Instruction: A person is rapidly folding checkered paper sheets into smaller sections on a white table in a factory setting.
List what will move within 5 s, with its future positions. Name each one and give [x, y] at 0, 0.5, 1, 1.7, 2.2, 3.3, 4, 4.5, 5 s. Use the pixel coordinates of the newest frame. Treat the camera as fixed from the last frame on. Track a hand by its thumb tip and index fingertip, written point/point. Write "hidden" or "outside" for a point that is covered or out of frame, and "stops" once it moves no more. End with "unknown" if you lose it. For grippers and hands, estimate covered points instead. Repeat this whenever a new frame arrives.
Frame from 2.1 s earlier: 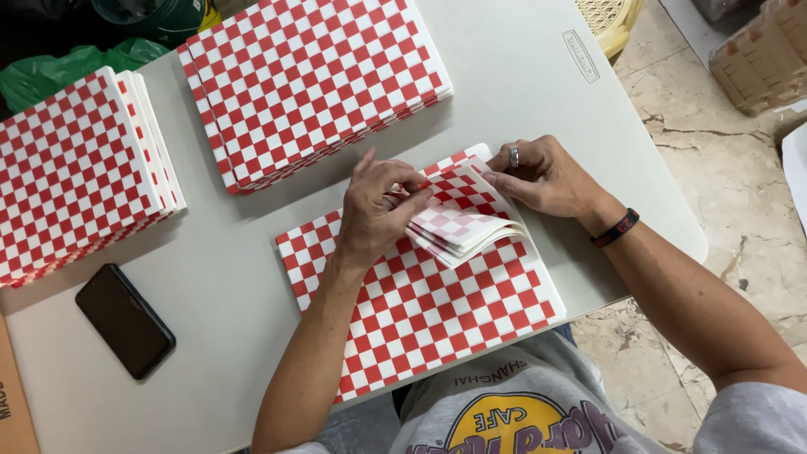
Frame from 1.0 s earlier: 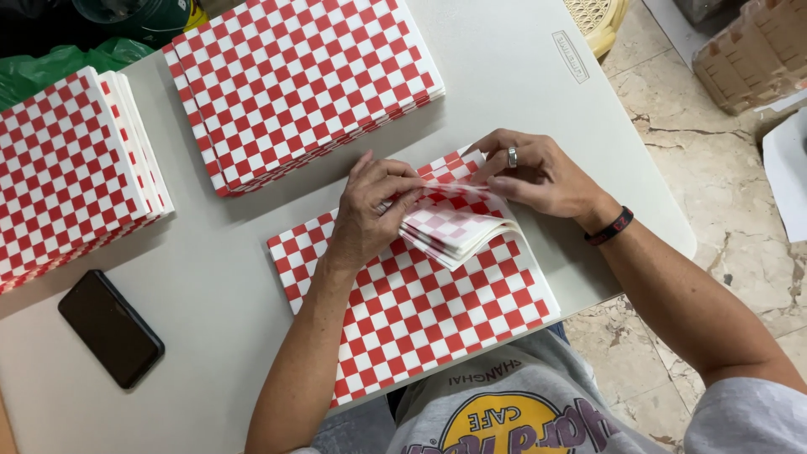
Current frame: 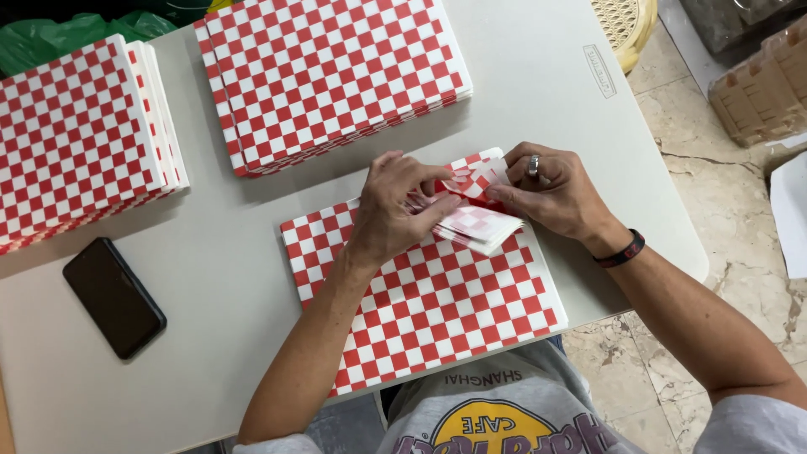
left hand: [457, 202]/[449, 185] [453, 200]/[449, 191] [423, 171]/[446, 157] [444, 188]/[431, 201] [443, 179]/[432, 204] [447, 189]/[428, 191] [444, 181]/[427, 197] [449, 187]/[434, 176] [448, 186]/[433, 180]
right hand: [491, 192]/[506, 196] [495, 187]/[493, 187] [519, 207]/[488, 154] [498, 183]/[475, 172] [499, 178]/[478, 164] [511, 176]/[487, 167] [497, 188]/[476, 173] [553, 348]/[536, 351] [466, 366]/[450, 361]

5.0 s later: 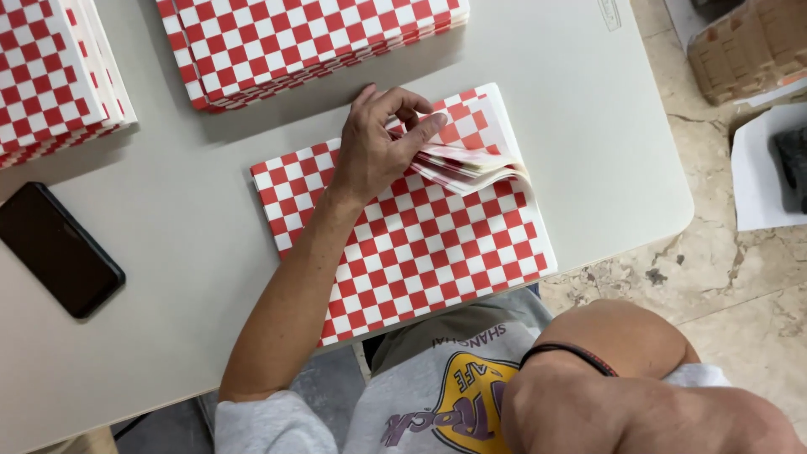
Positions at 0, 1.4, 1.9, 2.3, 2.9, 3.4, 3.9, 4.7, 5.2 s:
red-and-white checkered paper sheets: [409, 214] [412, 228] [410, 223] [418, 219] [425, 214] stops
left hand: [449, 120]/[432, 114] [446, 133]/[423, 146] [446, 137]/[433, 144] [437, 135]/[429, 147] [443, 126]/[434, 112] [445, 119]/[429, 137] [449, 116]/[426, 142] [453, 119]/[429, 140] [449, 112]/[428, 141]
right hand: [482, 304]/[463, 301] [533, 91]/[527, 57] [516, 56]/[506, 38] [518, 109]/[492, 95] [523, 105]/[498, 99] [520, 111]/[489, 93] [512, 114]/[484, 104] [506, 117]/[480, 102] [512, 111]/[488, 99]

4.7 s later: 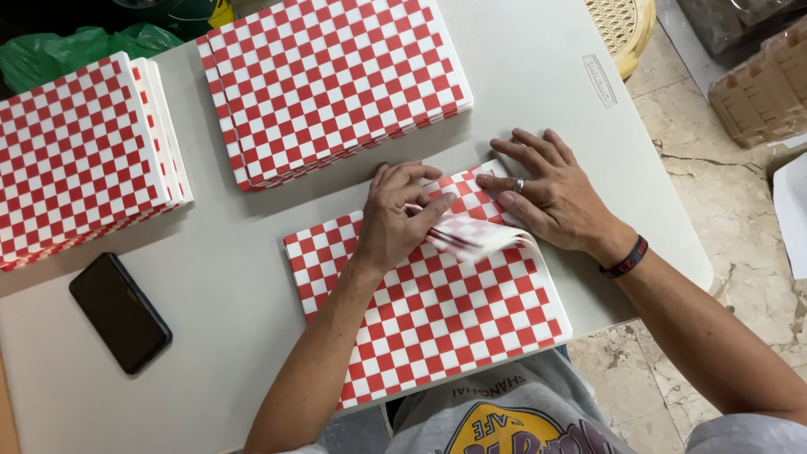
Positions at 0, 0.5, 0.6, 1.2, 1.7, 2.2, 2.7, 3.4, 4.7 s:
left hand: [453, 199]/[433, 216] [449, 193]/[432, 217] [451, 197]/[431, 214] [451, 207]/[436, 201] [446, 205]/[452, 193] [445, 212]/[450, 206] [444, 212]/[449, 203] [446, 204]/[430, 217] [442, 214]/[443, 211]
right hand: [501, 196]/[478, 181] [507, 190]/[486, 177] [504, 193]/[482, 178] [517, 196]/[498, 181] [509, 198]/[500, 191] [504, 191]/[504, 191] [502, 197]/[508, 198] [506, 196]/[491, 186] [531, 177]/[511, 155]

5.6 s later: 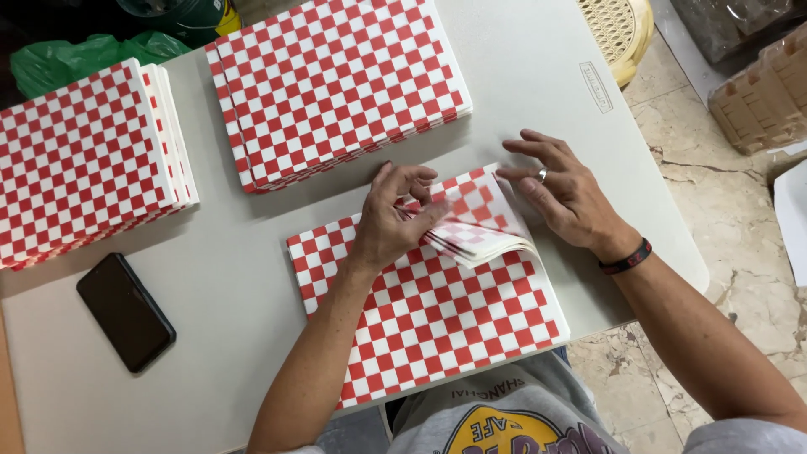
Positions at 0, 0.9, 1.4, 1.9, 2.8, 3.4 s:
left hand: [449, 207]/[435, 186] [448, 198]/[428, 216] [450, 211]/[436, 184] [447, 208]/[442, 205] [447, 207]/[429, 214] [447, 204]/[427, 216]
right hand: [520, 187]/[496, 176] [503, 197]/[484, 189] [518, 189]/[498, 169] [519, 186]/[498, 167] [501, 201]/[480, 186] [505, 203]/[484, 186]

